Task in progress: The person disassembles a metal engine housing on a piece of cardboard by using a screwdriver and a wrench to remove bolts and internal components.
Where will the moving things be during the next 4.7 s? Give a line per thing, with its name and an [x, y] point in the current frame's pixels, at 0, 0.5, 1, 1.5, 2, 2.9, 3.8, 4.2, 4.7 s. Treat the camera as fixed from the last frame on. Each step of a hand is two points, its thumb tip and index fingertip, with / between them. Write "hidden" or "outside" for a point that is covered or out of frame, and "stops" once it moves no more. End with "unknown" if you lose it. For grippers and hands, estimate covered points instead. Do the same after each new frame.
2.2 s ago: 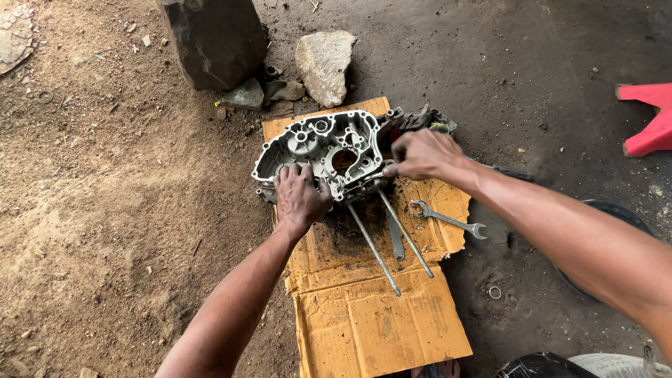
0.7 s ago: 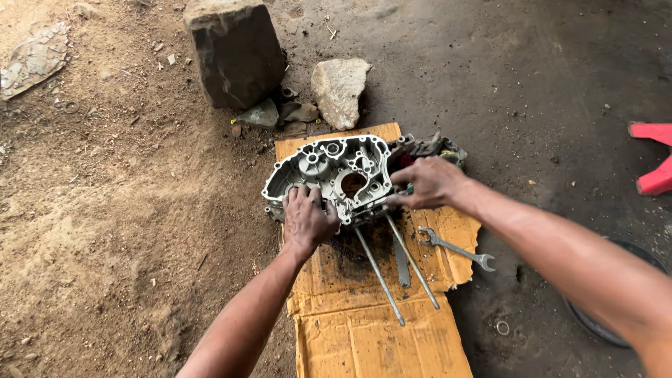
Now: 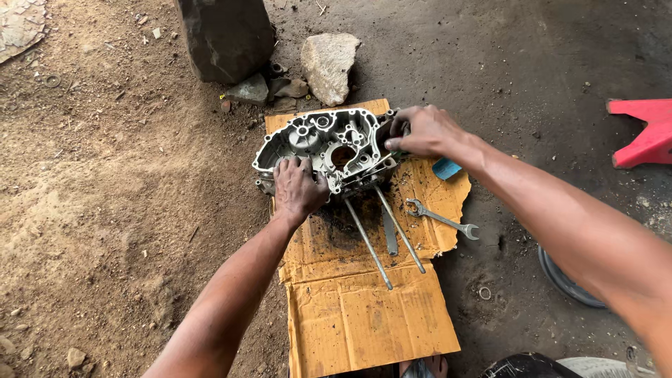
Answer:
green-handled screwdriver: [395, 156] [391, 153] [407, 147] [397, 149] [393, 162] [388, 164] [324, 168] [324, 165] [344, 172]
left hand: [321, 177]/[308, 160] [386, 162]/[378, 150] [400, 155]/[395, 158] [397, 156]/[395, 152] [326, 161]/[315, 150] [325, 167]/[310, 160] [329, 133]/[333, 148] [308, 164]/[309, 168] [334, 167]/[332, 175]
right hand: [393, 144]/[396, 137] [398, 135]/[397, 126] [420, 72]/[415, 62] [396, 140]/[398, 146] [393, 151]/[406, 143] [386, 154]/[399, 141] [332, 158]/[327, 169] [370, 161]/[374, 156] [378, 217]/[393, 230]

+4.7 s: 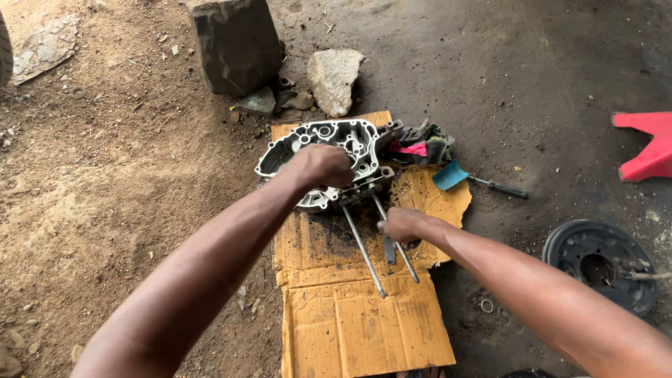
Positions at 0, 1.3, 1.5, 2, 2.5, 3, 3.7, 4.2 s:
green-handled screwdriver: [346, 181] [324, 190] [323, 189] [324, 181] [324, 187] [325, 177] [320, 177] [324, 195]
left hand: [337, 176]/[334, 184] [315, 192]/[317, 190] [316, 189]/[317, 194] [306, 168]/[301, 180] [319, 188]/[302, 195] [321, 175]/[297, 183] [299, 170]/[291, 181] [326, 189]/[301, 207]

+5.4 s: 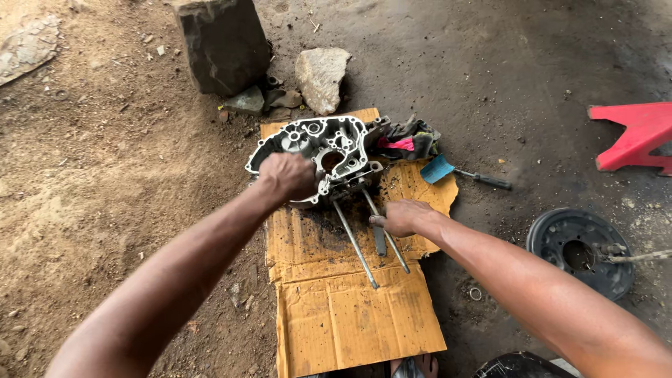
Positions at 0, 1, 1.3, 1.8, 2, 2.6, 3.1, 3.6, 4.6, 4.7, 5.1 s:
green-handled screwdriver: [319, 178] hidden hidden [357, 128] [371, 126] [346, 123] [349, 122] [332, 128] [343, 123] [349, 125] [341, 130]
silver open-ended wrench: hidden hidden hidden [428, 209] [428, 209] [428, 209] [428, 213] [424, 183] [389, 85] [399, 100] [397, 84]
left hand: [304, 172]/[293, 182] [329, 155]/[319, 165] [329, 155]/[322, 163] [345, 143]/[351, 136] [370, 128]/[372, 122] [353, 135]/[355, 126] [354, 132]/[358, 127] [346, 130]/[339, 123] [354, 128]/[347, 117] [353, 128]/[354, 114] [349, 139]/[344, 117]
right hand: [371, 221]/[395, 229] [371, 221]/[396, 233] [374, 204]/[391, 208] [353, 162]/[356, 161] [358, 159]/[362, 163] [408, 204]/[412, 194] [443, 220]/[434, 216] [432, 192]/[423, 181] [384, 91]/[376, 85] [392, 105]/[386, 98] [394, 97]/[387, 85]

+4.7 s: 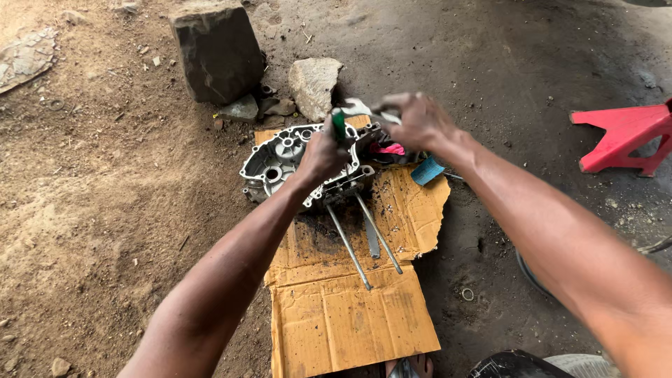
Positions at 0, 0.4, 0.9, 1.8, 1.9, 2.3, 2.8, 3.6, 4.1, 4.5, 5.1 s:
green-handled screwdriver: [338, 136] [330, 142] [358, 139] [301, 169] [298, 175] [287, 178] [287, 183] [284, 183] [294, 178] [298, 169] [320, 161]
silver open-ended wrench: [386, 116] [384, 101] [385, 109] [406, 167] [402, 172] [382, 182] [389, 185] [257, 183] [255, 169] [264, 140] [322, 157]
left hand: [342, 140]/[343, 126] [338, 150]/[333, 129] [356, 143]/[361, 137] [320, 167]/[314, 156] [317, 168]/[310, 163] [310, 174]/[299, 166] [311, 177]/[297, 173] [302, 179]/[289, 172] [309, 179]/[301, 164] [314, 171]/[309, 160] [335, 161]/[328, 159]
right hand: [381, 117]/[375, 110] [382, 110]/[376, 98] [385, 116]/[375, 107] [402, 167]/[390, 156] [399, 171]/[385, 159] [389, 177]/[368, 169] [396, 183]/[378, 176] [279, 163]/[268, 169] [290, 158]/[273, 159] [314, 148]/[299, 144] [331, 148]/[324, 147]

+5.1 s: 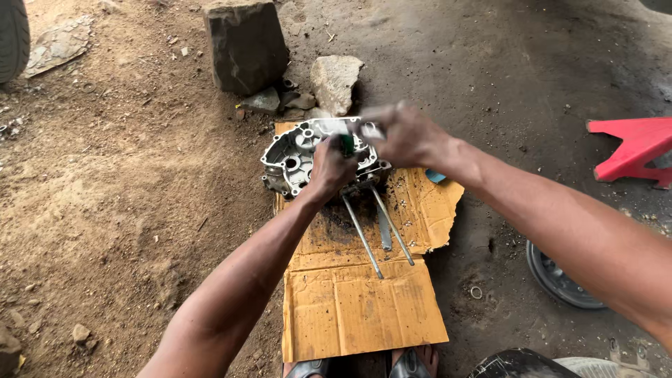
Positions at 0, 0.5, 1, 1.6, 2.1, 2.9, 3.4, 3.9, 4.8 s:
green-handled screwdriver: [345, 150] [365, 141] [372, 140] [390, 149] [350, 144] [335, 156] [326, 163] [329, 153] [367, 135]
silver open-ended wrench: [363, 128] [396, 106] [428, 123] [450, 106] [404, 113] [366, 119] [346, 151] [339, 127] [405, 92]
left hand: [360, 151]/[353, 149] [372, 150]/[374, 127] [368, 148]/[374, 138] [384, 149]/[390, 149] [356, 152]/[365, 127] [354, 157]/[349, 147] [335, 166]/[335, 149] [341, 157]/[338, 143] [389, 139]/[377, 117]
right hand: [362, 133]/[355, 133] [401, 117]/[386, 109] [435, 133]/[422, 120] [449, 119]/[451, 113] [411, 114]/[402, 108] [375, 130]/[358, 116] [349, 152]/[333, 149] [349, 128]/[324, 121] [405, 100]/[394, 85]

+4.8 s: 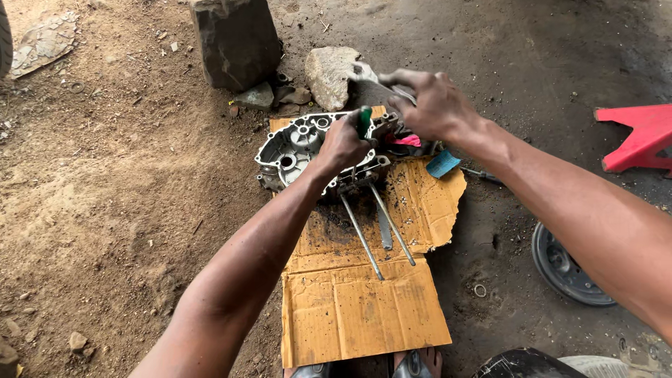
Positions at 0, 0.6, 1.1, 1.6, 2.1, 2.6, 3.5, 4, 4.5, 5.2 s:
green-handled screwdriver: [360, 134] [381, 156] [379, 149] [371, 140] [351, 138] [352, 147] [348, 146] [346, 139] [363, 165] hidden
silver open-ended wrench: [397, 90] [417, 118] [413, 143] [404, 114] [402, 93] [393, 99] [397, 89] [421, 128] [429, 159] [394, 183]
left hand: [382, 139]/[370, 116] [386, 156]/[385, 167] [375, 158]/[377, 162] [372, 154]/[381, 142] [361, 147]/[361, 120] [351, 161]/[363, 145] [353, 157]/[353, 130] [353, 153]/[360, 133] [362, 169]/[365, 176] [359, 191]/[370, 184]
right hand: [397, 99]/[385, 83] [421, 127]/[422, 123] [420, 150]/[417, 156] [422, 124]/[414, 133] [405, 104]/[406, 116] [400, 100]/[401, 110] [408, 101]/[405, 106] [432, 130]/[429, 134] [451, 156]/[430, 150] [404, 177]/[418, 176]

